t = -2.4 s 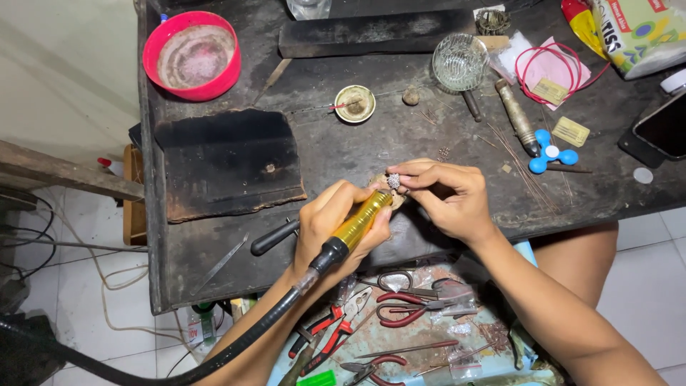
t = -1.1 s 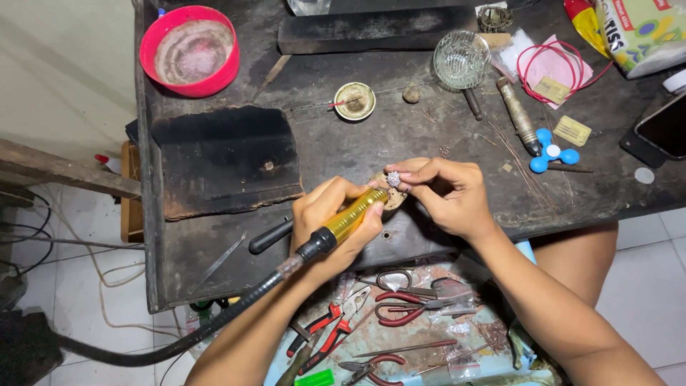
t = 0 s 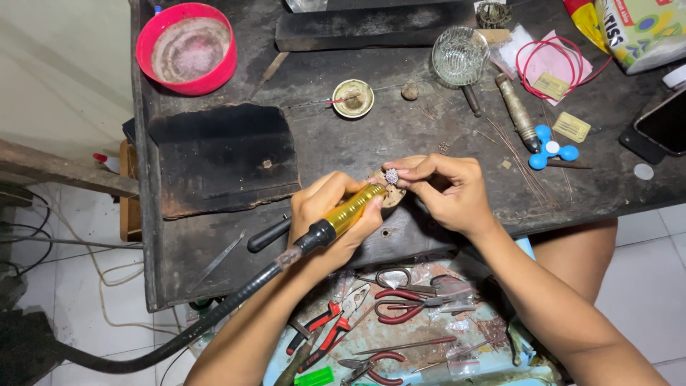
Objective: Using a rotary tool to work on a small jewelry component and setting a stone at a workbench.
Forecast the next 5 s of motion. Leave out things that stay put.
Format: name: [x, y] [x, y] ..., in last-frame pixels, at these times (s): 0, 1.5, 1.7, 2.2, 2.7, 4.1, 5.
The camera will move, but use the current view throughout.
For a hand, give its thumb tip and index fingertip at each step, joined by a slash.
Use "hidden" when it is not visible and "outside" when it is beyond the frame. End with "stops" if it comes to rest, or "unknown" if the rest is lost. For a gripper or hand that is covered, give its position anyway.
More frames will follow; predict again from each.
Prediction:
gold rotary tool handpiece with black flexible shaft: [343, 214] [350, 217] [358, 218] [332, 208] [332, 209] [329, 206] [325, 204]
left hand: [378, 199]/[362, 196] [380, 198]/[363, 197] [383, 200]/[365, 197] [366, 193]/[354, 192] [367, 193]/[353, 193] [366, 189]/[352, 189] [363, 186]/[353, 187]

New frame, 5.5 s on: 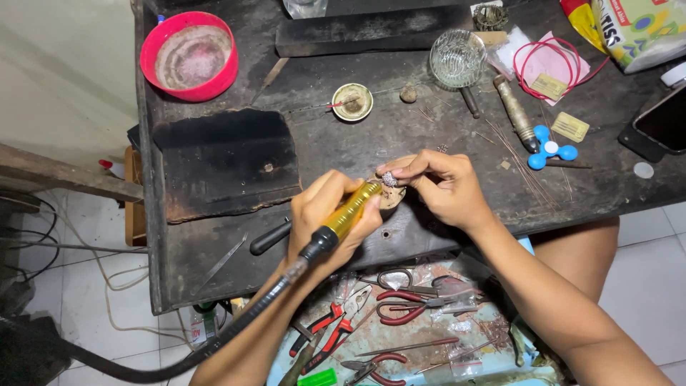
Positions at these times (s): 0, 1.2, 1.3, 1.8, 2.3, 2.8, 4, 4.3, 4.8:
gold rotary tool handpiece with black flexible shaft: [343, 218] [330, 210] [330, 210] [337, 215] [335, 217] [332, 214] [346, 226] [342, 222] [333, 216]

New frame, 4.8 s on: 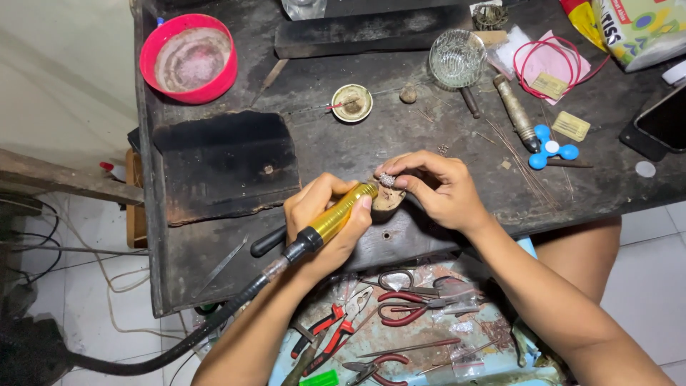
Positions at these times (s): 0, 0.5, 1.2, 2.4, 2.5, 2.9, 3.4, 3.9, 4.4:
gold rotary tool handpiece with black flexible shaft: [332, 218] [333, 218] [351, 229] [348, 229] [347, 228] [338, 230] [339, 230] [336, 227] [338, 224]
left hand: [367, 196]/[354, 193] [368, 195]/[353, 193] [380, 205]/[361, 199] [381, 207]/[362, 202] [379, 206]/[360, 201] [370, 210]/[354, 204] [372, 209]/[355, 201] stops
right hand: [392, 178]/[389, 173] [392, 179]/[390, 176] [390, 180]/[391, 179] [389, 180]/[388, 180] [390, 181]/[390, 179] [394, 181]/[394, 158] [389, 178]/[390, 163] [393, 181]/[396, 162] [393, 181]/[395, 170]

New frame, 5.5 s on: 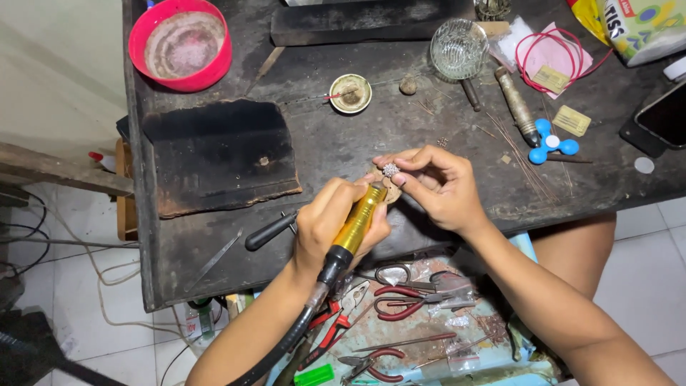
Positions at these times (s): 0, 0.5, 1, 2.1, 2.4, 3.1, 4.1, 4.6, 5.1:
gold rotary tool handpiece with black flexible shaft: [355, 227] [355, 229] [376, 236] [371, 234] [353, 228] [352, 224] [360, 227] [341, 233] [345, 236]
right hand: [389, 176]/[396, 172] [388, 177]/[394, 172] [390, 177]/[397, 175] [390, 178]/[398, 177] [390, 177]/[395, 173] [388, 179]/[393, 173] [389, 179]/[395, 177] [393, 177]/[397, 161] [401, 172]/[402, 152]

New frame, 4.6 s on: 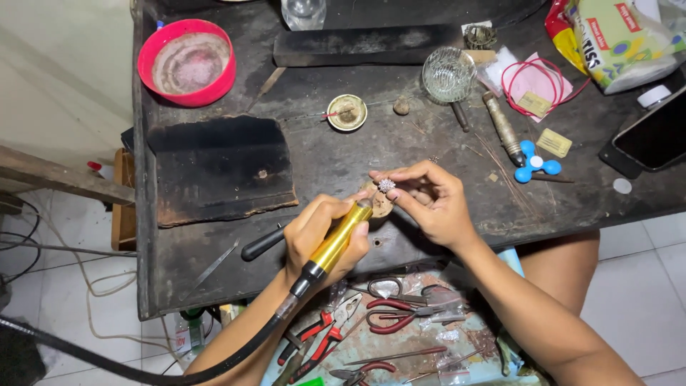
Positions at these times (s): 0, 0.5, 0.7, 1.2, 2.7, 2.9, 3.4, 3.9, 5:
gold rotary tool handpiece with black flexible shaft: [334, 243] [338, 246] [338, 238] [339, 245] [337, 239] [341, 237] [342, 234] [346, 229] [332, 224]
ring with sparkling stone cluster: [386, 186] [395, 182] [395, 176] [399, 182] [382, 181] stops
left hand: [365, 221]/[353, 213] [372, 227]/[358, 212] [370, 228]/[357, 213] [371, 230]/[357, 210] [365, 217]/[354, 208] [368, 216]/[356, 207] [370, 214]/[355, 206] [374, 207]/[360, 201] [365, 202]/[351, 199]
right hand: [386, 192]/[389, 177] [393, 187]/[394, 168] [391, 189]/[395, 168] [394, 193]/[402, 174] [379, 187]/[380, 165] [380, 188]/[382, 168] [379, 190]/[383, 176] [379, 190]/[383, 184] [381, 190]/[385, 185]

